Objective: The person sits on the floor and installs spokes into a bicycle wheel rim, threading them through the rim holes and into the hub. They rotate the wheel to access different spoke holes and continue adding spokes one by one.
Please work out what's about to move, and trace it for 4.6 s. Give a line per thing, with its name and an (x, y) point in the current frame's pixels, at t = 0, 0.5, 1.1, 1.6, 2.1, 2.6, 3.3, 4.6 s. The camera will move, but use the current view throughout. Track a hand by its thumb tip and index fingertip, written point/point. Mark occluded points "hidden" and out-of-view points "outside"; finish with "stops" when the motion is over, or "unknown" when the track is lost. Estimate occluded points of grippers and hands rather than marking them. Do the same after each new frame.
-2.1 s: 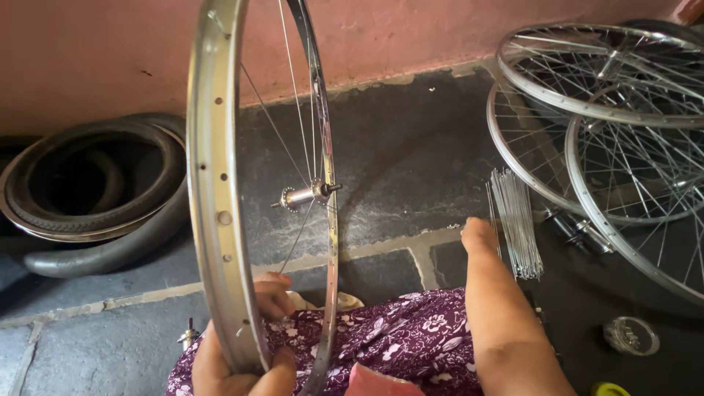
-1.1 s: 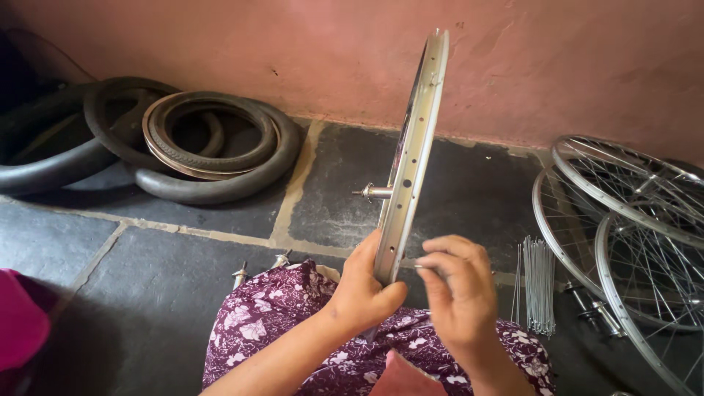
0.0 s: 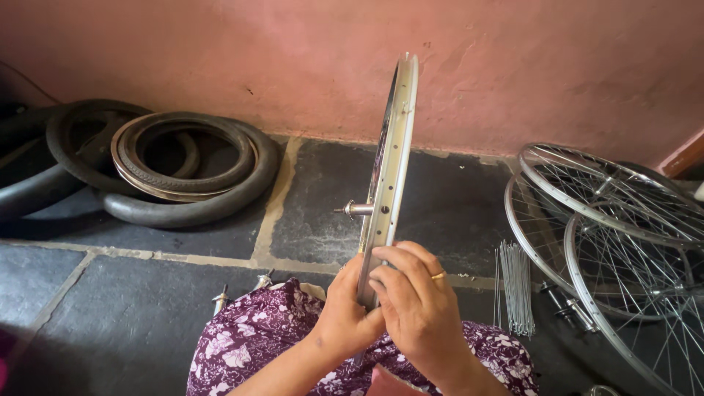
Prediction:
left hand: (389, 297)/(384, 256) (393, 300)/(386, 258) (391, 300)/(386, 265) (390, 305)/(383, 274) (390, 305)/(387, 275) (387, 306)/(387, 272) (391, 307)/(388, 275) (372, 307)/(381, 275)
right hand: (377, 287)/(377, 270) (382, 289)/(378, 269) (378, 292)/(375, 274) (374, 291)/(375, 279) (372, 289)/(381, 280) (369, 290)/(382, 281) (372, 291)/(381, 284) (379, 224)/(388, 233)

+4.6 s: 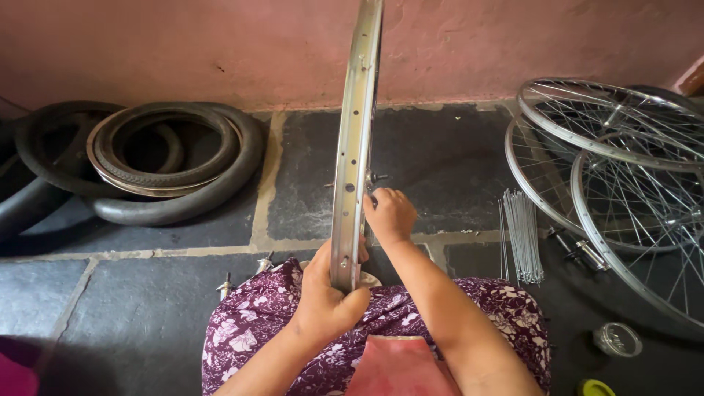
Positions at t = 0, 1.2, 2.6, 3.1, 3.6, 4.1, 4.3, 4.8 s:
silver bicycle wheel rim with hub and a few spokes: (354, 178) (374, 163) (346, 194) (354, 195) stops
left hand: (356, 285)/(361, 251) (373, 230)/(359, 203) (359, 264)/(347, 249) (367, 269)/(350, 254) stops
right hand: (365, 193)/(377, 201) (387, 236)/(380, 231) (379, 226)/(355, 231) (346, 257)/(347, 242) (342, 256)/(346, 233) (346, 252)/(347, 230) (348, 250)/(353, 225) (348, 258)/(350, 236)

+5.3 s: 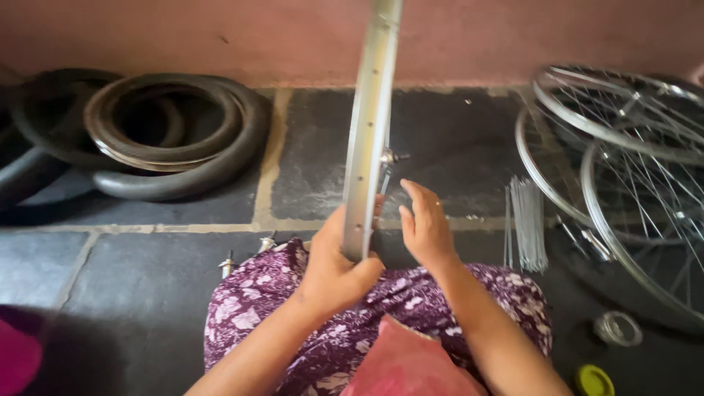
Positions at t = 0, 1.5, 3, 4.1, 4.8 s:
silver bicycle wheel rim with hub and a few spokes: (371, 160) (383, 130) (380, 160) (379, 163) (379, 167)
small metal spoke nipple: hidden (458, 207) (395, 208) hidden (387, 226)
left hand: (370, 257)/(376, 202) (393, 217)/(392, 164) (408, 232)/(397, 200) (410, 231)/(397, 208) (404, 239)/(394, 217)
right hand: (404, 209)/(407, 183) (460, 208)/(461, 201) (422, 219)/(402, 198) (400, 226)/(393, 214) (381, 243)/(390, 214)

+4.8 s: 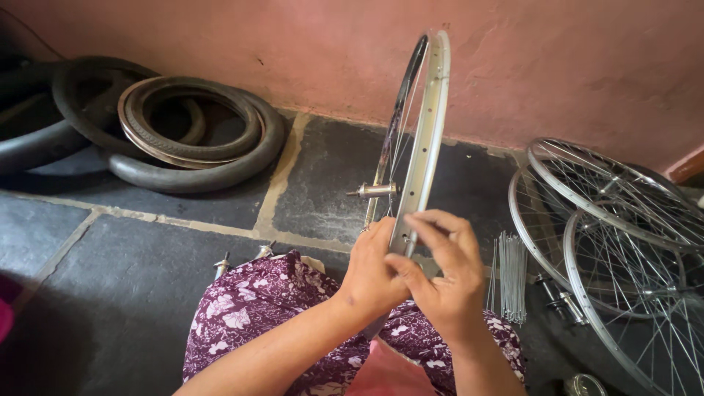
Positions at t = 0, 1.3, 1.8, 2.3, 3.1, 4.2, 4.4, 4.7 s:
silver bicycle wheel rim with hub and a few spokes: (401, 190) (405, 190) (405, 191) (387, 188) (406, 152) (426, 194) (428, 197) (421, 196)
small metal spoke nipple: (406, 238) (405, 247) (402, 252) (351, 240) hidden hidden hidden hidden
left hand: (414, 255)/(408, 235) (413, 259)/(406, 246) (408, 266)/(403, 247) (363, 267)/(373, 243) (388, 217)/(383, 200) (422, 255)/(393, 246) (424, 258)/(393, 251) (415, 255)/(386, 250)
right hand: (398, 252)/(411, 228) (393, 249)/(410, 241) (392, 259)/(408, 247) (434, 214)/(437, 213) (386, 240)/(381, 236) (378, 234)/(388, 229) (386, 240)/(396, 211) (391, 231)/(400, 212)

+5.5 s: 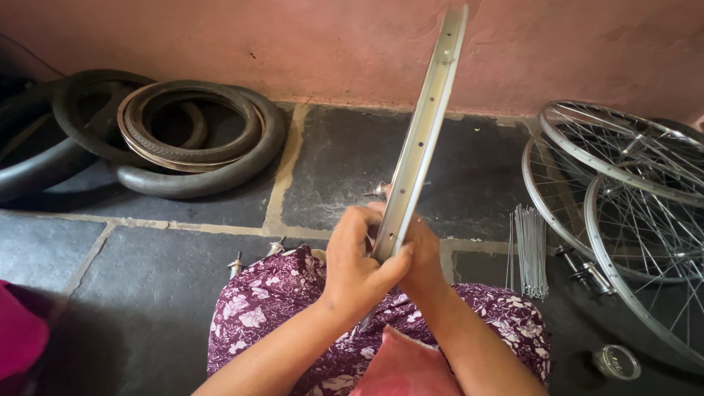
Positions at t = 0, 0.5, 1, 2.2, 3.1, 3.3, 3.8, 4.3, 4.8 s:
silver bicycle wheel rim with hub and a few spokes: (405, 185) (406, 179) (401, 147) (390, 161) (415, 183) stops
small metal spoke nipple: hidden hidden hidden (444, 207) hidden hidden hidden (405, 248) (404, 248)
left hand: (406, 249)/(382, 224) (389, 264)/(404, 222) (371, 195)/(373, 173) (398, 221)/(395, 200) (422, 251)/(415, 227) (422, 252)/(414, 224) (422, 257)/(418, 227) (420, 260)/(418, 227) (420, 260)/(414, 233)
right hand: (376, 230)/(383, 202) (407, 225)/(427, 196) (489, 240)/(487, 232) (447, 217)/(449, 208) (411, 251)/(408, 238) (414, 260)/(409, 243) (402, 247)/(406, 236) (394, 258)/(412, 244) (400, 260)/(405, 243)

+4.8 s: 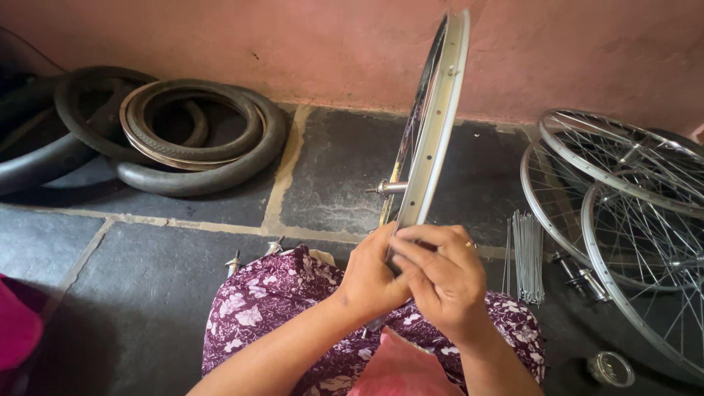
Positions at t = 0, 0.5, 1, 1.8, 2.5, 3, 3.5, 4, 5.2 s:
silver bicycle wheel rim with hub and a few spokes: (414, 187) (412, 187) (413, 187) (414, 186) (400, 171) (372, 147) (380, 148) (460, 172) (378, 151)
left hand: (417, 261)/(411, 233) (413, 260)/(414, 229) (412, 259)/(413, 228) (413, 274)/(397, 215) (415, 185)/(419, 169) (397, 161)/(392, 160) (386, 160)/(384, 160) (409, 177)/(405, 177) (380, 146)/(372, 148)
right hand: (396, 259)/(402, 242) (392, 251)/(405, 244) (393, 260)/(406, 245) (397, 253)/(435, 190) (369, 244)/(368, 212) (348, 281)/(343, 263) (368, 243)/(361, 239) (512, 184)/(478, 147) (357, 223)/(358, 230)

